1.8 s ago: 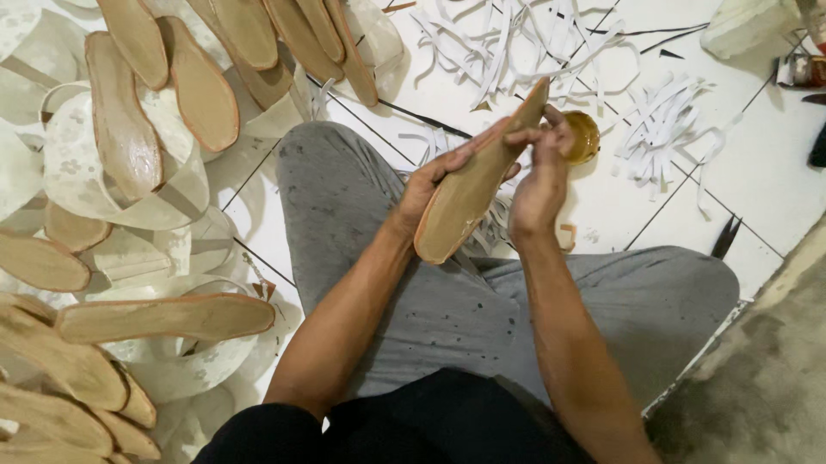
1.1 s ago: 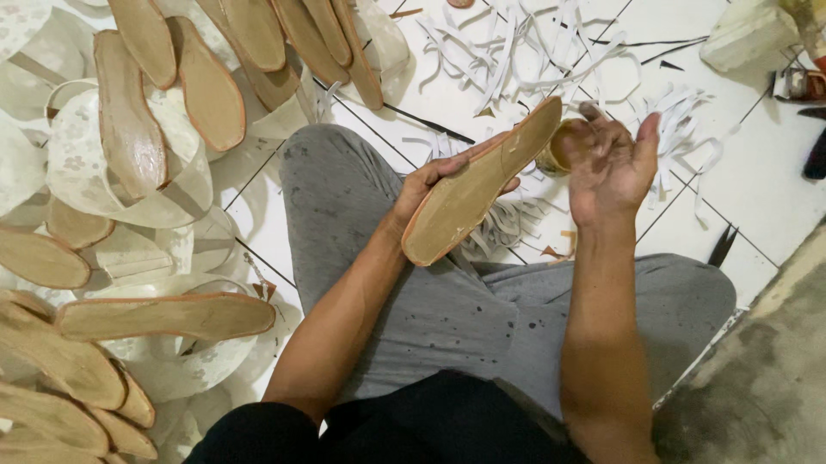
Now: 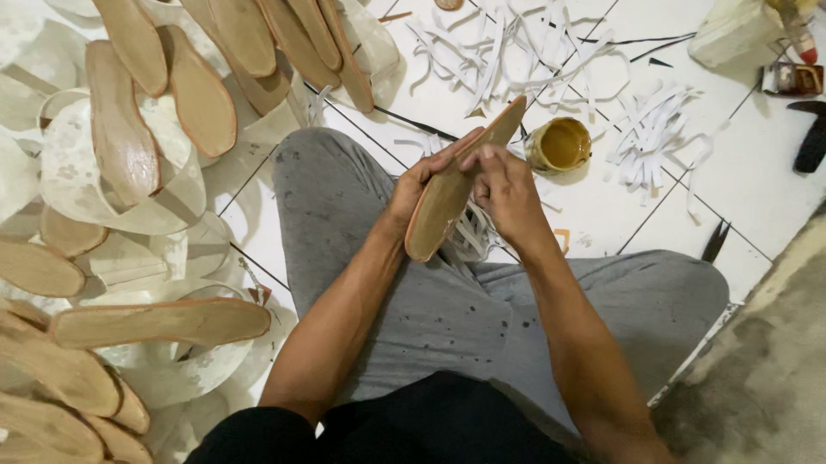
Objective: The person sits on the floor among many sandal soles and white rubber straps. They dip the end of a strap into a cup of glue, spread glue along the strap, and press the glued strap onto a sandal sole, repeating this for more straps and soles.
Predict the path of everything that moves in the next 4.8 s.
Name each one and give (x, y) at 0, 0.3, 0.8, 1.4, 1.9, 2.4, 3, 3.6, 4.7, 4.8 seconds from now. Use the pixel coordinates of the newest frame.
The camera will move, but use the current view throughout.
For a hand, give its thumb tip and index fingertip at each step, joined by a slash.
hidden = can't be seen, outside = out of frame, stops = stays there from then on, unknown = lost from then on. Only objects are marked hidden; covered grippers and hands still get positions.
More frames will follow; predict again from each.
tan sandal sole: (462, 180) (462, 175) (452, 165) (459, 164) (464, 170) (460, 165) (458, 164) (438, 156) (518, 163) (547, 151)
left hand: (448, 155)/(484, 131) (442, 150)/(478, 121) (432, 142)/(462, 113) (433, 148)/(473, 117) (440, 153)/(481, 126) (432, 152)/(472, 118) (430, 143)/(470, 120) (429, 142)/(448, 100) (461, 154)/(464, 106) (442, 136)/(451, 92)
right hand: (505, 140)/(475, 170) (517, 146)/(489, 168) (617, 139)/(568, 188) (485, 162)/(460, 185) (449, 186)/(449, 183) (449, 182)/(449, 186) (490, 153)/(458, 155) (621, 135)/(562, 158) (538, 263)/(576, 144) (561, 261)/(625, 133)

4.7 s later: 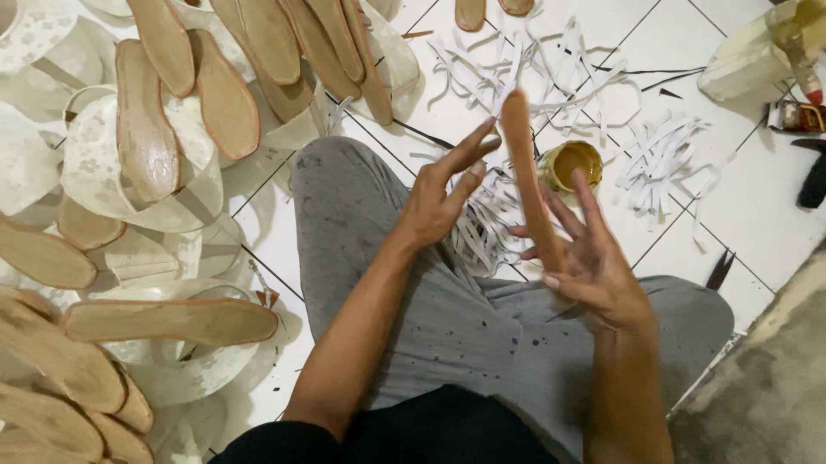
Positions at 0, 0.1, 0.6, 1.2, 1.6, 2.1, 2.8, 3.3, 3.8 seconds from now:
tan sandal sole: (530, 183) (560, 174) (434, 154) (102, 163) (153, 16) stops
white rubber straps: hidden hidden hidden hidden hidden hidden (494, 185) (510, 200) (512, 187)
left hand: (476, 171)/(481, 125) (458, 153)/(469, 111) (386, 159)/(425, 135) (47, 155)/(44, 156) (180, 143)/(117, 103) (499, 228)/(512, 205) (500, 196)/(503, 174) (497, 197)/(506, 186) (501, 187)/(501, 180)
right hand: (548, 282)/(590, 168) (571, 282)/(639, 161) (413, 284)/(511, 168) (572, 222)/(604, 184) (652, 191)/(698, 167) (615, 192)/(661, 167) (577, 192)/(602, 159) (522, 209)/(544, 167) (550, 196)/(554, 171)

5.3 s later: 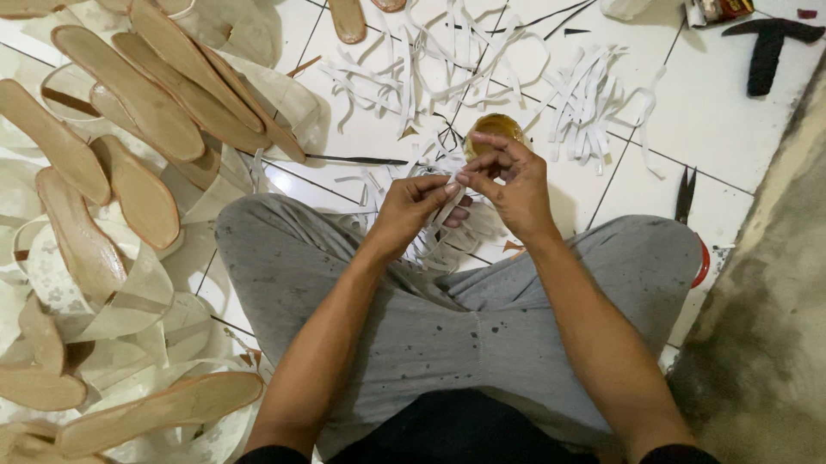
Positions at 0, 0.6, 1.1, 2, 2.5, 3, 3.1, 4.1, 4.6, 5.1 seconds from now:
white rubber straps: (450, 201) (438, 195) (442, 190) (416, 178) (426, 155) (469, 177) (471, 172) (440, 189) (439, 183) (441, 182)
left hand: (450, 188)/(463, 188) (441, 182)/(447, 175) (439, 177)/(445, 166) (404, 147)/(380, 117) (368, 134)/(320, 117) (449, 187)/(464, 162) (451, 185)/(460, 167) (441, 176)/(449, 172) (438, 170)/(448, 162) (441, 173)/(442, 146)
right hand: (462, 178)/(472, 137) (527, 164)/(499, 137) (503, 183)/(456, 156) (415, 209)/(455, 127) (461, 168)/(487, 111) (467, 180)/(494, 107) (463, 180)/(506, 104) (525, 168)/(499, 134) (498, 173)/(451, 147) (496, 167)/(449, 140)

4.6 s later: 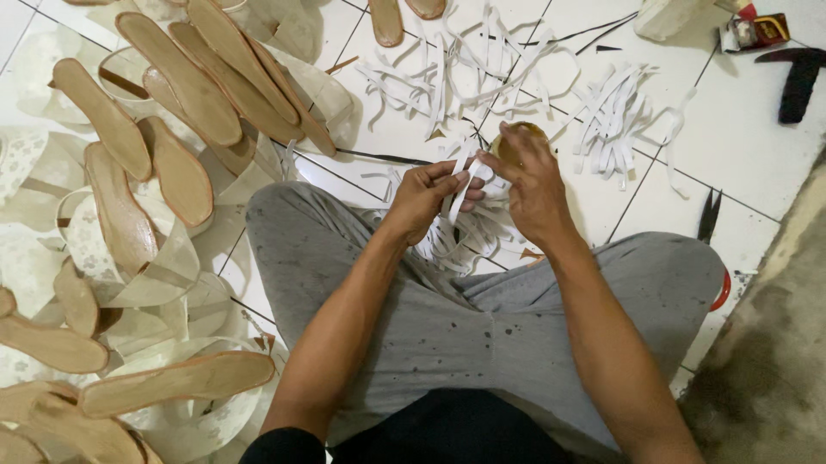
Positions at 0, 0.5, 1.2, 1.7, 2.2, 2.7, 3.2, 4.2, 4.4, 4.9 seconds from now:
white rubber straps: hidden hidden hidden hidden hidden (462, 166) (440, 174) (459, 185) (463, 186) (474, 179)
left hand: (464, 175)/(474, 168) (466, 178)/(468, 153) (405, 101)/(374, 37) (404, 145)/(391, 104) (424, 178)/(428, 161) (445, 169)/(447, 164) (417, 154)/(422, 142) (439, 163)/(454, 163) (443, 166)/(462, 168) (470, 184)/(477, 190)
right hand: (523, 182)/(479, 153) (521, 176)/(477, 146) (553, 162)/(547, 125) (476, 219)/(477, 164) (458, 219)/(458, 159) (477, 183)/(506, 129) (455, 209)/(470, 147) (484, 175)/(522, 125) (468, 186)/(504, 126) (502, 166)/(519, 125)

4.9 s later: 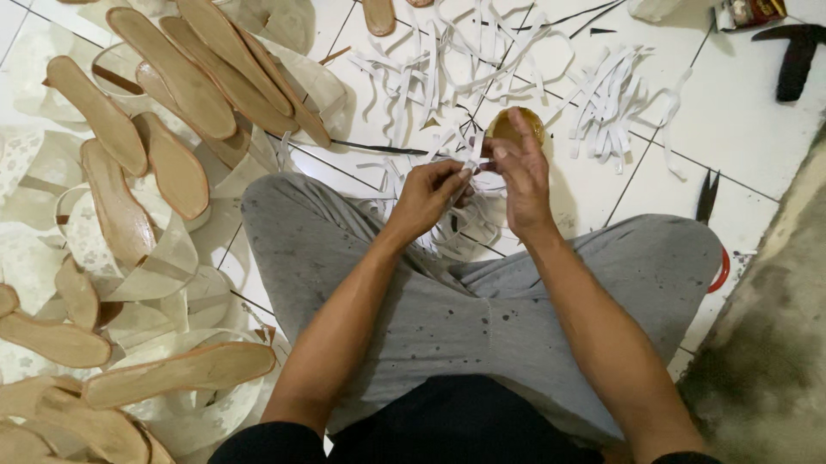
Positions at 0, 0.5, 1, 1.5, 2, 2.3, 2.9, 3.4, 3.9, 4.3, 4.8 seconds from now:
white rubber straps: (470, 168) (455, 185) (471, 181) (467, 189) (466, 202) (466, 192) (473, 174) (474, 171) (449, 167) (446, 157) (454, 159)
left hand: (466, 172)/(474, 179) (456, 167)/(470, 175) (467, 174)/(478, 179) (466, 171)/(474, 182) (470, 178)/(486, 191) (469, 179)/(483, 181) (471, 173)/(478, 165) (472, 178)/(479, 174) (454, 164)/(460, 164) (451, 163)/(459, 155) (456, 168)/(461, 153)
right hand: (498, 153)/(515, 111) (481, 159)/(513, 111) (478, 159)/(509, 118) (474, 164)/(494, 124) (472, 170)/(491, 118) (472, 168)/(500, 113) (483, 160)/(512, 115) (484, 158)/(508, 118) (539, 158)/(516, 123) (523, 174)/(486, 137) (511, 164)/(462, 133)

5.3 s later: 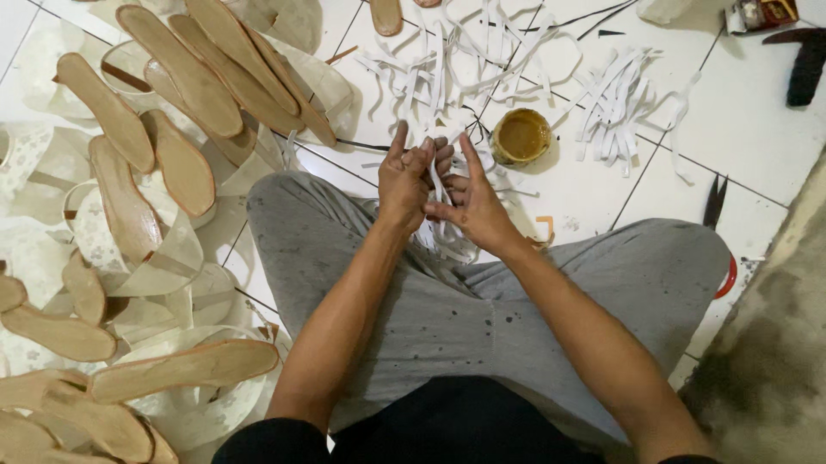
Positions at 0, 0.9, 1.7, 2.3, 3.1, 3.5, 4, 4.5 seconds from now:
white rubber straps: (438, 184) (479, 175) (478, 174) (472, 183) (472, 186) (463, 191) (459, 184) (460, 185)
left hand: (425, 145)/(402, 130) (475, 181)/(479, 157) (469, 175)/(475, 167) (469, 176)/(476, 177) (475, 182)/(484, 180) (469, 180)/(476, 174) (459, 174)/(464, 155) (459, 175)/(465, 150)
right hand: (429, 206)/(467, 134) (483, 179)/(506, 124) (483, 176)/(504, 123) (487, 170)/(509, 124) (485, 175)/(503, 126) (529, 143)/(525, 116) (542, 172)/(524, 169) (523, 175)/(471, 138)

